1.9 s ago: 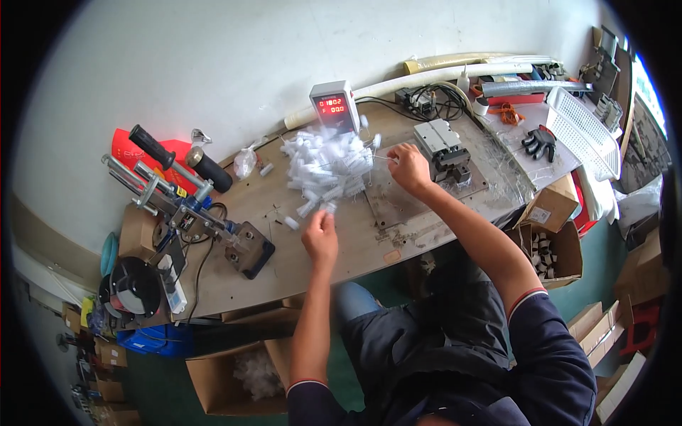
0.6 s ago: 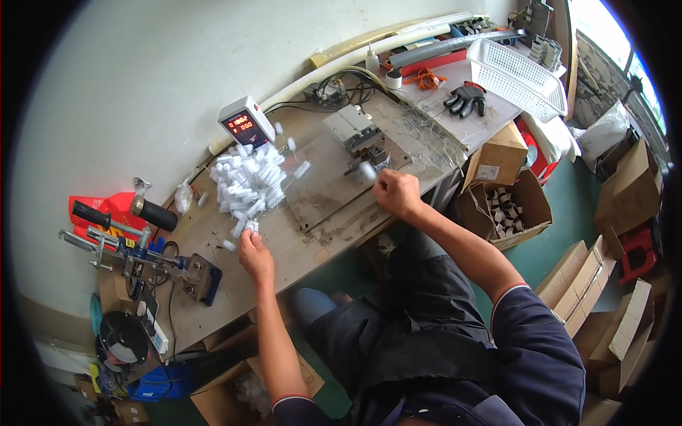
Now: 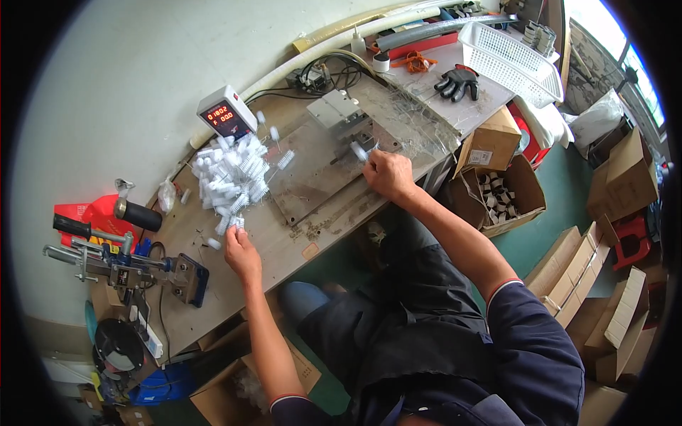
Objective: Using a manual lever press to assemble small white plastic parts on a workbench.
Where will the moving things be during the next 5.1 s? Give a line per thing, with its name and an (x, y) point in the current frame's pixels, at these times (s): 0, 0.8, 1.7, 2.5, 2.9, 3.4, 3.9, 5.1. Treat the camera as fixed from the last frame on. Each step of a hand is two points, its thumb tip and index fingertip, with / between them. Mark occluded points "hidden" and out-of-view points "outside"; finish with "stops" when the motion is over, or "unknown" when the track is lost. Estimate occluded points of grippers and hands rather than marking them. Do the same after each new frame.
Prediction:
bunch of small white brushes: (237, 224) (239, 223) (237, 223) (334, 159) (324, 174) (328, 182) (338, 190) (175, 279)
small white wire-stem brush: (359, 151) (360, 148) (359, 149) (367, 151) (348, 155) (354, 161) (344, 185) hidden
left hand: (240, 231)/(236, 226) (242, 229)/(239, 225) (240, 229)/(236, 225) (335, 163)/(328, 157) (324, 175)/(321, 171) (327, 182)/(327, 176) (335, 193)/(333, 182) (179, 279)/(180, 277)
right hand: (368, 164)/(374, 167) (369, 161)/(377, 162) (368, 159)/(375, 161) (365, 161)/(372, 166) (366, 160)/(367, 153) (365, 161)/(361, 155) (349, 184)/(343, 179) (66, 234)/(74, 207)

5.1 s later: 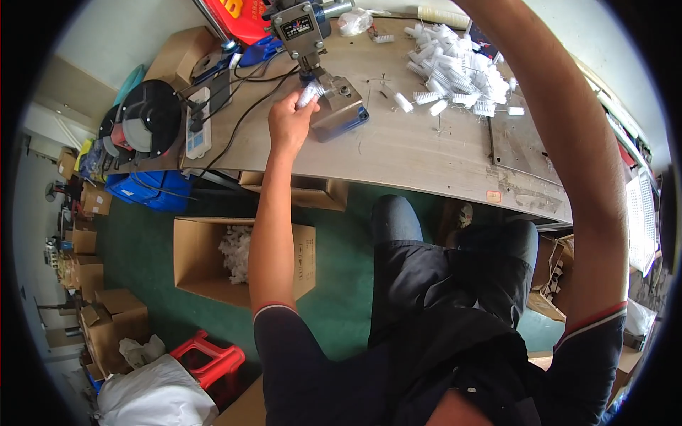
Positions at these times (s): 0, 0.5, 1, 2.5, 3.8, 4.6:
black-handled press lever: hidden (370, 12) (375, 81) outside stops
bunch of small white brushes: (309, 95) (297, 99) (298, 91) (450, 118) (449, 119) (520, 136)
small white wire-stem brush: (515, 111) (515, 111) (515, 111) (501, 98) (558, 163) (562, 160)
left hand: (315, 98)/(314, 98) (304, 103)/(302, 103) (308, 95)/(306, 98) (457, 118)/(452, 116) (456, 122)/(453, 117) (523, 140)/(522, 128)
right hand: outside outside/(357, 2) (381, 127)/(377, 120) (499, 109)/(497, 98) (554, 175)/(555, 173) (556, 172)/(557, 173)

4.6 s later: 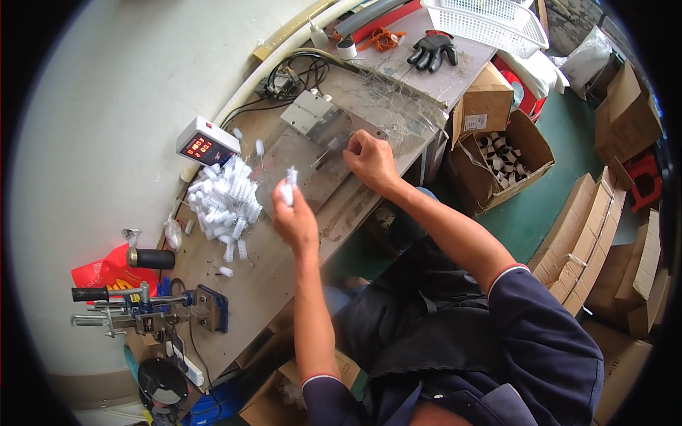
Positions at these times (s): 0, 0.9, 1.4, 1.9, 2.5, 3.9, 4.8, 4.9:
bunch of small white brushes: (289, 189) (312, 192) (329, 192) (334, 192) (346, 186) (318, 214) (197, 317) (196, 312)
small white wire-stem brush: (336, 143) (326, 158) (338, 164) (339, 165) (336, 172) (307, 204) hidden hidden
left hand: (293, 187)/(284, 180) (308, 190)/(307, 180) (317, 193)/(318, 180) (322, 191)/(325, 181) (335, 190)/(334, 185) (308, 214)/(303, 209) (202, 316)/(209, 319) (200, 310)/(205, 312)
right hand: (349, 152)/(353, 149) (340, 161)/(340, 149) (343, 157)/(338, 157) (348, 156)/(335, 153) (343, 165)/(336, 161) (342, 168)/(340, 165) (113, 284)/(115, 266) (98, 295)/(96, 269)

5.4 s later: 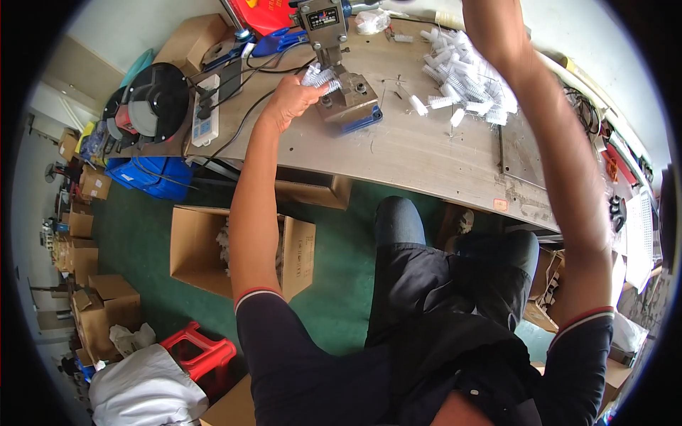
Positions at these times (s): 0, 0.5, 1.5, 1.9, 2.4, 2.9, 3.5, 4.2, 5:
black-handled press lever: hidden (405, 88) (395, 86) (413, 61) outside outside stops
bunch of small white brushes: (319, 78) (315, 78) (315, 80) (286, 134) (244, 245) hidden hidden hidden hidden
small white wire-stem brush: (418, 105) (418, 105) (418, 105) (418, 105) (418, 105) (411, 111) (411, 116) (418, 135) (449, 131)
small white wire-stem brush: hidden hidden hidden hidden hidden hidden hidden (445, 103) (520, 163)
left hand: (329, 84)/(323, 92) (328, 86)/(325, 84) (327, 89)/(322, 85) (288, 139)/(285, 134) (248, 249)/(234, 245) (298, 256)/(292, 248) (321, 242)/(316, 232) (352, 221)/(354, 213) (444, 136)/(446, 123)
right hand: outside (405, 125)/(392, 121) (391, 121)/(392, 123) (428, 112)/(406, 103) (447, 123)/(446, 112) (420, 111)/(406, 104) (421, 113)/(407, 103) (454, 102)/(455, 96) (529, 183)/(530, 184)

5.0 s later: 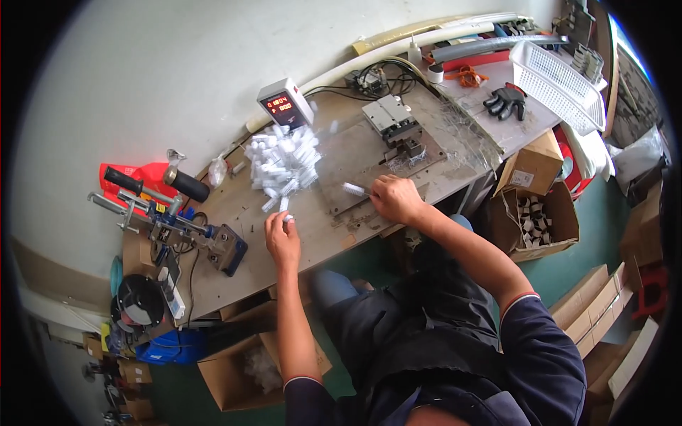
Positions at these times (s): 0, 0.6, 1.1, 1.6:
small white wire-stem brush: (353, 190) (408, 157) stops
left hand: (291, 223)/(286, 214) (351, 173)/(348, 164) (360, 171)/(358, 164) (359, 171)/(358, 165)
right hand: (375, 195)/(379, 193) (415, 174)/(421, 176) stops

